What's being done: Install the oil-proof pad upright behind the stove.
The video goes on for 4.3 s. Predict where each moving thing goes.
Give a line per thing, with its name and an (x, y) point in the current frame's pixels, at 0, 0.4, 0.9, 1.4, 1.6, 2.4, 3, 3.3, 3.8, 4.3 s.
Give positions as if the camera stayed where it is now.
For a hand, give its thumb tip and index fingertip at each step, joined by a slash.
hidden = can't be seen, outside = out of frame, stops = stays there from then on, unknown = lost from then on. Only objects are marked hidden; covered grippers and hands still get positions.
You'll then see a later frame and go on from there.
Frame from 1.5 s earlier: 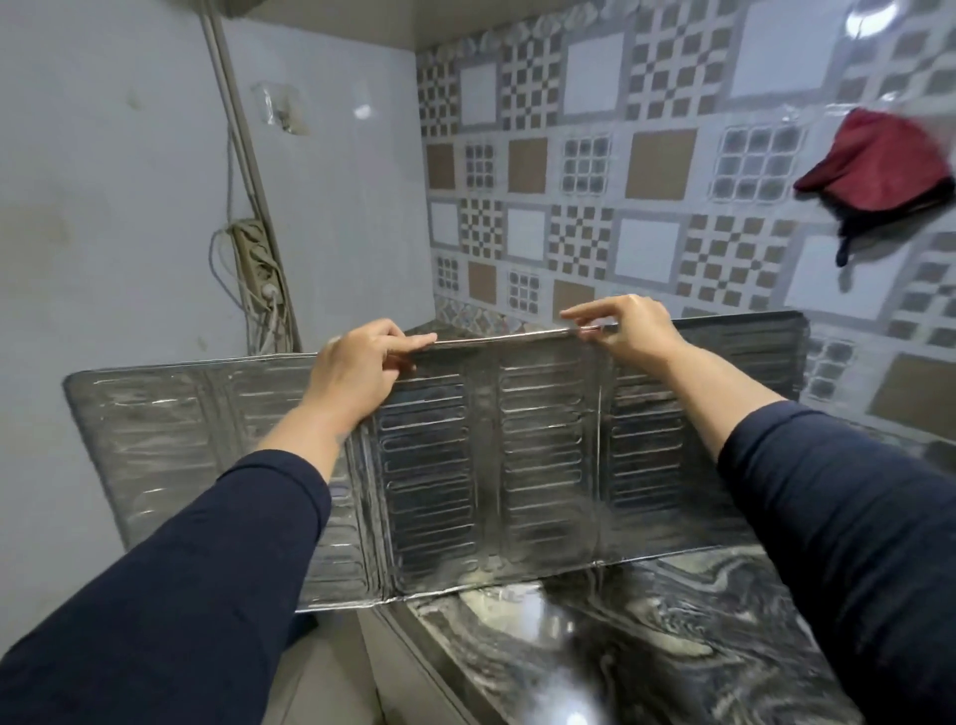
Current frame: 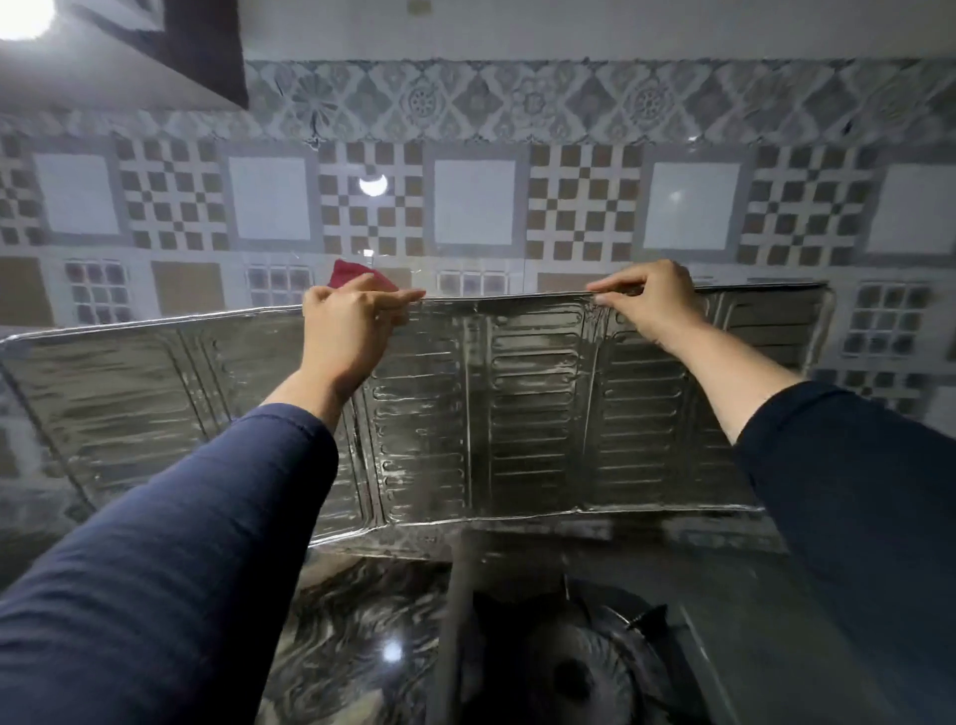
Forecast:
silver foil folding splatter guard: (523, 408) (583, 455) (592, 449) (586, 486) (585, 487) (601, 486) (587, 483) stops
left hand: (403, 308)/(419, 290) (498, 370)/(510, 355) (513, 365)/(524, 357) (506, 408)/(518, 399) (509, 407)/(518, 398) (484, 401)/(499, 394) (482, 421)/(481, 408) (463, 428)/(465, 415) stops
right hand: (593, 300)/(591, 284) (647, 375)/(645, 362) (654, 382)/(649, 369) (630, 411)/(622, 403) (573, 409)/(566, 401) (565, 405)/(555, 400) (532, 407)/(521, 399) (515, 410)/(498, 407) (508, 405)/(488, 406) (504, 410)/(487, 410)

